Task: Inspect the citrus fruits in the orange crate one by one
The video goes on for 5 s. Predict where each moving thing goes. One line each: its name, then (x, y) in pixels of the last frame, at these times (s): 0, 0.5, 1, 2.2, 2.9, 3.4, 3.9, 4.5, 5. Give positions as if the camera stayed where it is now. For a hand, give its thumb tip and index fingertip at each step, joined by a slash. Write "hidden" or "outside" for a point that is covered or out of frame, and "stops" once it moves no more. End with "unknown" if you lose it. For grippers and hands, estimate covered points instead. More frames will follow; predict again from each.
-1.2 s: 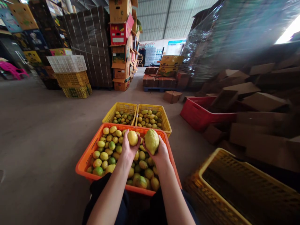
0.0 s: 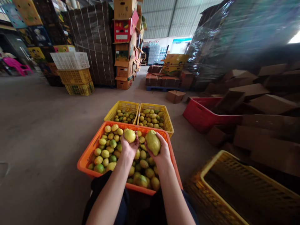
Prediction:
small round yellow lemon: (130, 136) (133, 134) (135, 134) (138, 140) (138, 140) (137, 137) stops
left hand: (127, 132)/(132, 129) (129, 128)/(135, 128) (131, 131)/(136, 128) (135, 130)/(141, 133) (132, 129)/(141, 132) (133, 134)/(135, 131) stops
right hand: (155, 134)/(154, 134) (155, 134)/(155, 134) (157, 135)/(154, 134) (161, 135)/(154, 136) (162, 135)/(153, 135) (147, 135)/(148, 134) stops

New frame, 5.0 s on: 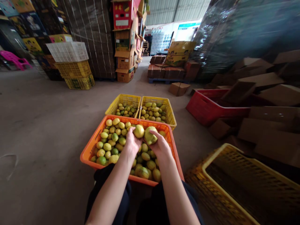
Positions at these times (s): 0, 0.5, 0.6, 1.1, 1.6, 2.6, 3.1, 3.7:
small round yellow lemon: (139, 131) (138, 130) (137, 129) (135, 128) (132, 127) (133, 123) (134, 121) (143, 145)
large bumpy yellow-green citrus: (150, 135) (151, 134) (153, 134) (156, 136) (157, 135) (159, 129) (162, 129) (170, 137)
left hand: (136, 127)/(137, 126) (136, 123)/(138, 124) (134, 122)/(137, 123) (130, 122)/(135, 123) (128, 123)/(134, 120) unknown
right hand: (149, 130)/(151, 130) (151, 126)/(151, 126) (154, 125)/(153, 125) (159, 127)/(157, 128) (161, 131)/(155, 127) (155, 129)/(163, 125) (151, 135)/(165, 123) (162, 132)/(171, 129)

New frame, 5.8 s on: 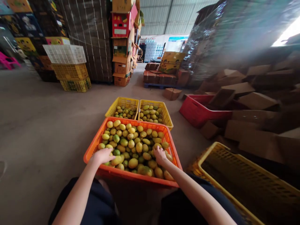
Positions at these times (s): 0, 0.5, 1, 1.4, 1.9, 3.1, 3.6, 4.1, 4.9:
small green citrus: hidden (155, 128) (157, 134) (168, 133) (174, 126) hidden (162, 136) (155, 133) (154, 125)
oblong yellow lemon: (139, 148) (139, 148) (143, 140) (146, 134) (151, 123) (147, 131) (151, 136) (146, 131) (136, 125)
left hand: (115, 156)/(114, 150) (132, 155)/(129, 150) (143, 154)/(148, 147) (144, 147)/(146, 148) (145, 117)/(155, 122) (143, 122)/(152, 126) (146, 127)/(156, 134) (143, 121)/(146, 126) (132, 117)/(136, 117)
right hand: (156, 157)/(152, 151) (152, 132)/(153, 123) (159, 130)/(159, 131) (167, 129)/(167, 130) (174, 120)/(172, 123) unknown

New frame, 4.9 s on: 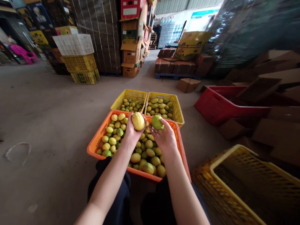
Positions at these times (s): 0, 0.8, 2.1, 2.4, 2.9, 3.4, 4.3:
small green citrus: (157, 122) (154, 121) (147, 124) (148, 126) (153, 126) (155, 126) hidden
oblong yellow lemon: (138, 121) (140, 122) (133, 120) (133, 122) (136, 121) (139, 120) (142, 127)
left hand: (134, 112)/(138, 112) (137, 113)/(143, 114) (127, 112)/(131, 114) (128, 117)/(131, 116) (132, 116)/(137, 114) (135, 111)/(141, 111) (138, 117)/(144, 116)
right hand: (160, 119)/(157, 119) (149, 123)/(153, 117) (143, 127)/(148, 116) (151, 118)/(147, 122) (157, 121)/(150, 122) (161, 119)/(156, 120) (135, 129)/(140, 118)

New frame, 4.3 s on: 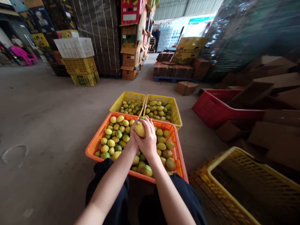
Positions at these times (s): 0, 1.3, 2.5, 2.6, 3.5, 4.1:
small green citrus: hidden (144, 131) (139, 123) (139, 123) (153, 118) (154, 115)
oblong yellow lemon: (140, 129) (156, 134) (155, 130) (155, 130) (162, 125) (168, 120)
left hand: (137, 120)/(142, 118) (139, 117)/(147, 121) (135, 119)/(143, 120) (135, 118)/(143, 120) (159, 127)/(150, 112) (151, 118)/(148, 110)
right hand: (133, 131)/(138, 120) (164, 125)/(154, 128) (157, 125)/(153, 124) (157, 124)/(153, 124) unknown

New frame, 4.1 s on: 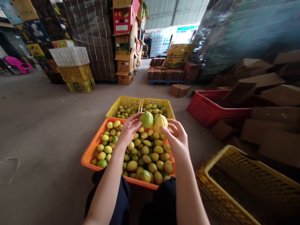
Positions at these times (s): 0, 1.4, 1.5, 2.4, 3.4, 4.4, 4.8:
small green citrus: (147, 119) (146, 122) (146, 122) (144, 122) (140, 122) (141, 127) (139, 150)
oblong yellow lemon: (160, 124) (159, 124) (158, 125) (157, 126) (151, 131) (159, 131) (172, 138)
left hand: (143, 122)/(141, 114) (142, 121)/(141, 117) (141, 120)/(141, 117) (148, 123)/(146, 121) (148, 127)/(140, 119) (139, 117)/(144, 124) (141, 142)/(139, 145)
right hand: (161, 127)/(165, 121) (165, 123)/(162, 120) (165, 122)/(162, 119) (160, 123)/(156, 124) (153, 124)/(150, 126) (164, 121)/(155, 125) (174, 127)/(167, 128)

